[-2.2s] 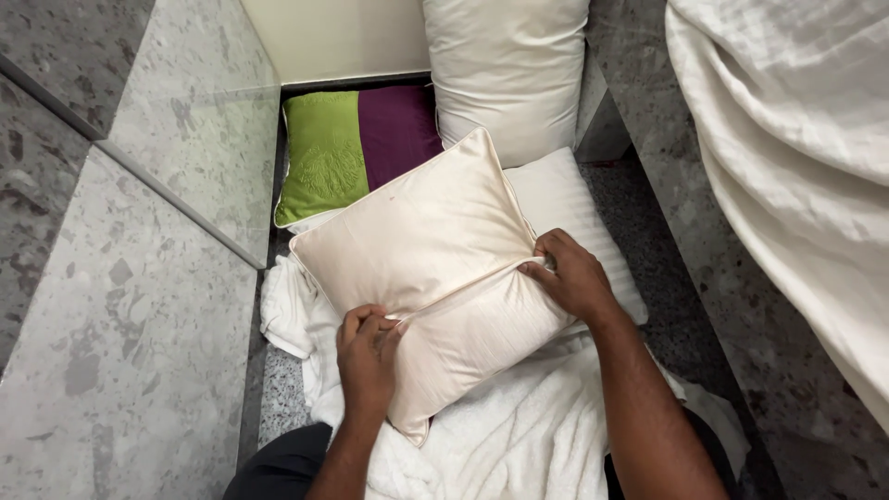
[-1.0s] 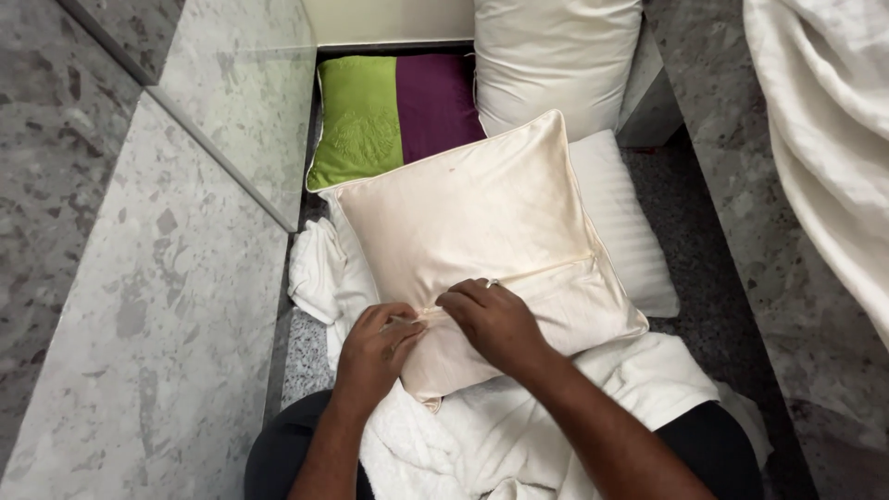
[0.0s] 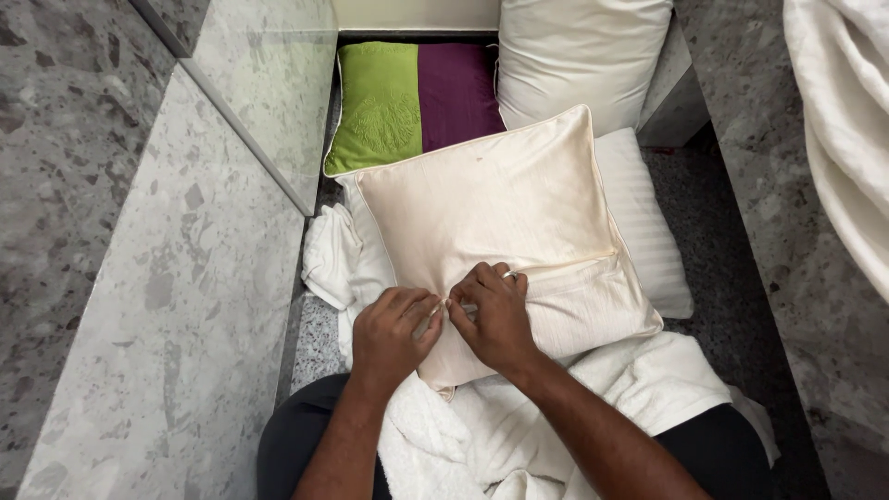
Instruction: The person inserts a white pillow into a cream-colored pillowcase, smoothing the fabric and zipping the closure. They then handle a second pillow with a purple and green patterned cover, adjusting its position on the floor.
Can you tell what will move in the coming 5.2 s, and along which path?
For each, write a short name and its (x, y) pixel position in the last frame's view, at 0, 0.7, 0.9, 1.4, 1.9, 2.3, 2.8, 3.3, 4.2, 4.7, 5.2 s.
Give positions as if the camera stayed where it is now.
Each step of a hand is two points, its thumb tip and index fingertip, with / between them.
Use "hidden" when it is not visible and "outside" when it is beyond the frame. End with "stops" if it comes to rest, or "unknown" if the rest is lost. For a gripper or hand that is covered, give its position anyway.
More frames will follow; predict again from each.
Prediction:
left hand: (438, 312)/(437, 301) (430, 303)/(430, 292) (441, 308)/(440, 295) (449, 305)/(446, 293) (442, 305)/(437, 294) (439, 303)/(434, 294) (439, 309)/(437, 296) (480, 298)/(481, 279) (506, 301)/(502, 287) (525, 308)/(525, 281) (501, 291)/(501, 280)
right hand: (449, 307)/(456, 302) (462, 302)/(470, 296) (462, 304)/(468, 298) (459, 303)/(466, 296) (463, 300)/(471, 294) (487, 291)/(495, 287) (524, 287)/(530, 281) (539, 308)/(537, 294) (578, 284)/(580, 254) (602, 275)/(603, 266) (541, 290)/(540, 275)

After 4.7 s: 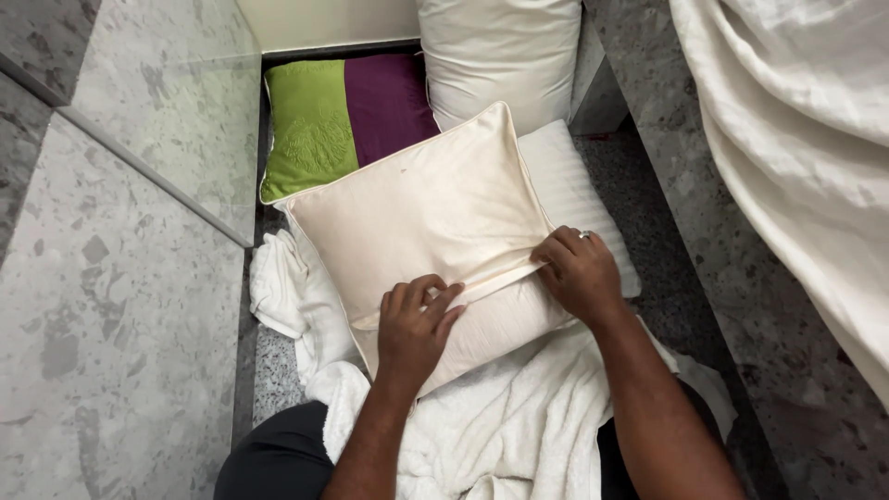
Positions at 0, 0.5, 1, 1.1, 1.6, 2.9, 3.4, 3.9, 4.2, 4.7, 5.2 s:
left hand: (465, 311)/(461, 286) (439, 299)/(437, 288) (439, 307)/(438, 306) (429, 302)/(428, 300) (439, 310)/(438, 298) (442, 304)/(436, 295) (441, 303)/(435, 295) (438, 307)/(424, 286) (368, 299)/(292, 294) (344, 289)/(300, 276) (318, 285)/(293, 278)
right hand: (540, 268)/(538, 258) (480, 292)/(475, 277) (447, 307)/(445, 283) (447, 305)/(446, 285) (456, 302)/(464, 290) (454, 301)/(461, 297) (477, 291)/(486, 288) (504, 275)/(509, 272) (516, 292)/(517, 271) (505, 284)/(517, 277) (485, 320)/(498, 309)

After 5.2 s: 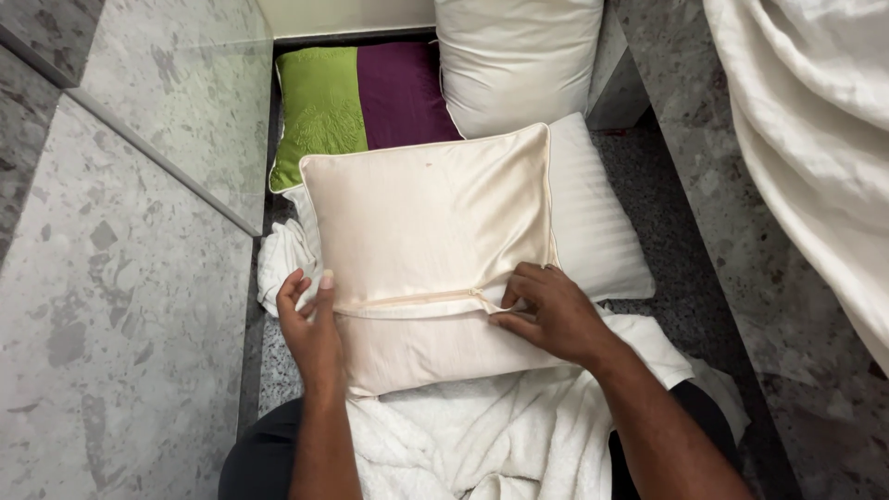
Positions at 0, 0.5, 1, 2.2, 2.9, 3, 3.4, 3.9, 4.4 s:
left hand: (328, 280)/(304, 272) (456, 304)/(453, 294) (465, 302)/(464, 290) (471, 298)/(465, 284) (482, 310)/(476, 286) (483, 310)/(476, 287) (481, 305)/(474, 289) stops
right hand: (498, 319)/(512, 308) (490, 298)/(495, 282) (485, 298)/(491, 285) (487, 292)/(490, 290) (497, 291)/(504, 289) (496, 290)/(503, 290) (493, 290)/(500, 292) (493, 291)/(500, 289) (514, 286)/(520, 290)

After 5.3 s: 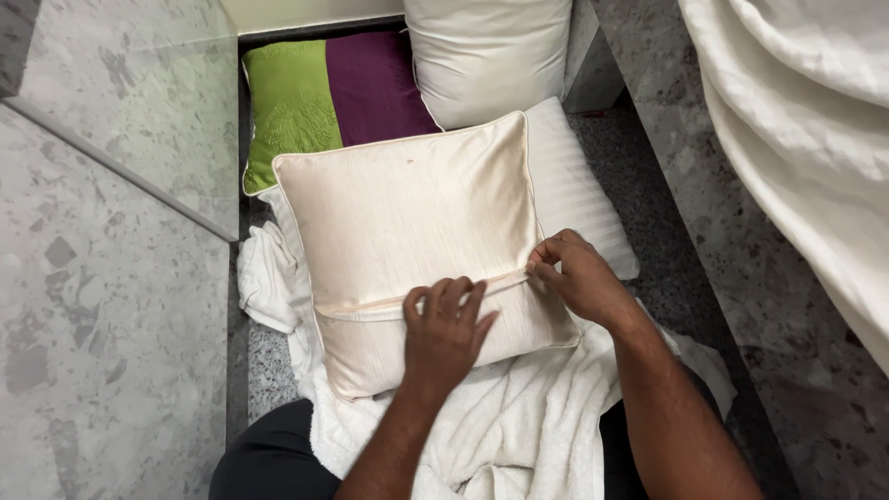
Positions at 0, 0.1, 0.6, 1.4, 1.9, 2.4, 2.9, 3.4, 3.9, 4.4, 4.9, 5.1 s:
purple and green cushion with cream back: (421, 254) (420, 255) (421, 253) (421, 255) (420, 254) (420, 256) (421, 256) (422, 255) (421, 261) (422, 264) (424, 268) (423, 274)
left hand: (490, 311)/(476, 284) (512, 324)/(495, 287) (529, 349)/(528, 309) (527, 349)/(528, 307) (527, 350)/(527, 307) (531, 346)/(519, 292) (530, 347)/(517, 293) (529, 345)/(516, 293) (512, 341)/(504, 293) (415, 338)/(409, 316) (400, 322)/(404, 306) (401, 335)/(391, 316)
right hand: (528, 263)/(534, 267) (529, 263)/(535, 267) (532, 264)/(534, 268) (541, 281)/(550, 273) (522, 276)/(532, 274) (524, 276)/(533, 275) (548, 266)/(555, 266) (564, 251)/(571, 251) (539, 280)/(535, 267) (534, 291)/(533, 276) (535, 278)/(536, 273) (531, 281)/(530, 274)

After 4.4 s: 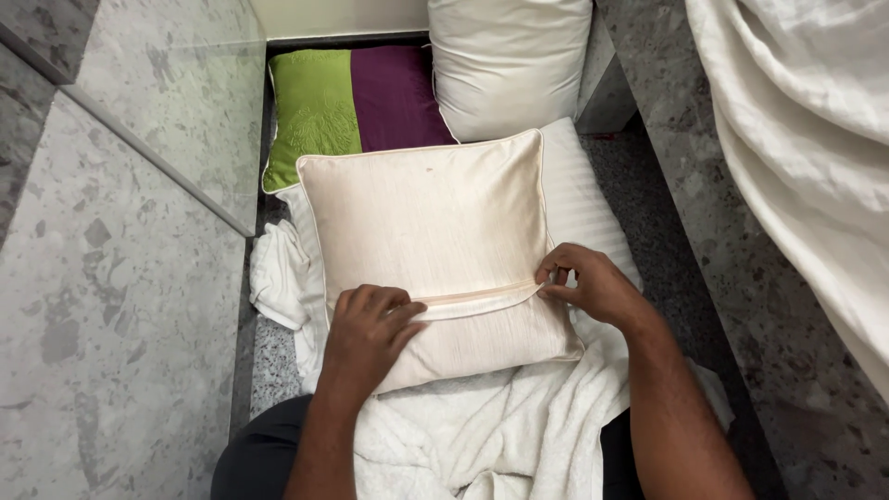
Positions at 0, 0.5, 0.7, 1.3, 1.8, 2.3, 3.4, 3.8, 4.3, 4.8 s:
purple and green cushion with cream back: (435, 261) (437, 265) (436, 270) (439, 262) (439, 264) (439, 263) (450, 254) (464, 244) stops
left hand: (425, 331)/(420, 309) (411, 314)/(417, 299) (411, 326)/(404, 308) (387, 302)/(364, 298) (362, 302)/(354, 301) (351, 301)/(332, 304) (369, 286)/(334, 249) (378, 299)/(342, 267) (389, 378)/(347, 276) (351, 372)/(350, 314)
right hand: (541, 293)/(541, 279) (542, 280)/(543, 276) (539, 283)/(538, 276) (526, 281)/(531, 277) (530, 287)/(534, 280) (535, 278)/(541, 269) (552, 251)/(557, 249) (564, 222)/(586, 212) (538, 253)/(564, 221) (572, 243)/(580, 219)

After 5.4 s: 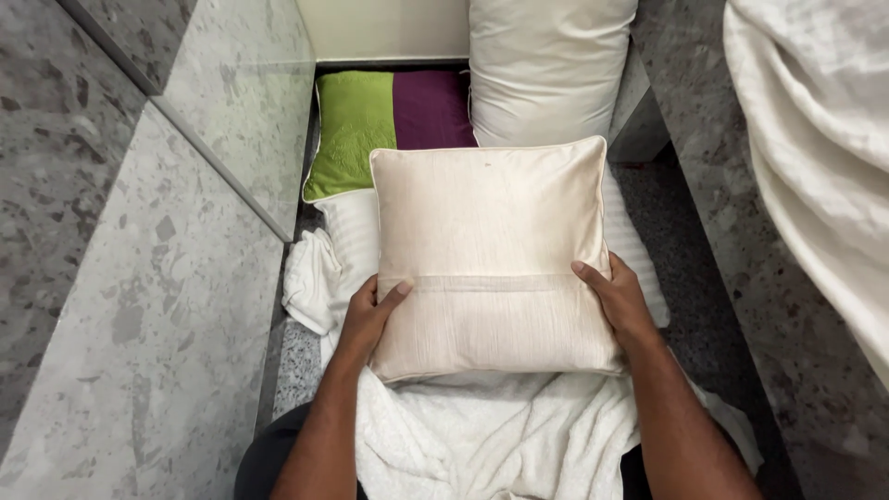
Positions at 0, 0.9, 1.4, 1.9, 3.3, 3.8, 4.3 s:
purple and green cushion with cream back: (493, 261) (490, 298) (478, 303) (473, 293) (485, 295) (482, 344) (484, 335)
left hand: (409, 286)/(400, 276) (355, 281)/(352, 248) (459, 305)/(432, 252) (470, 294)/(450, 253) (389, 236)/(354, 221) (375, 254)/(368, 253) (362, 217)/(361, 234)
right hand: (576, 265)/(588, 252) (623, 250)/(609, 223) (489, 314)/(489, 260) (472, 276)/(469, 231) (567, 224)/(583, 208) (577, 234)/(579, 228) (574, 201)/(560, 220)

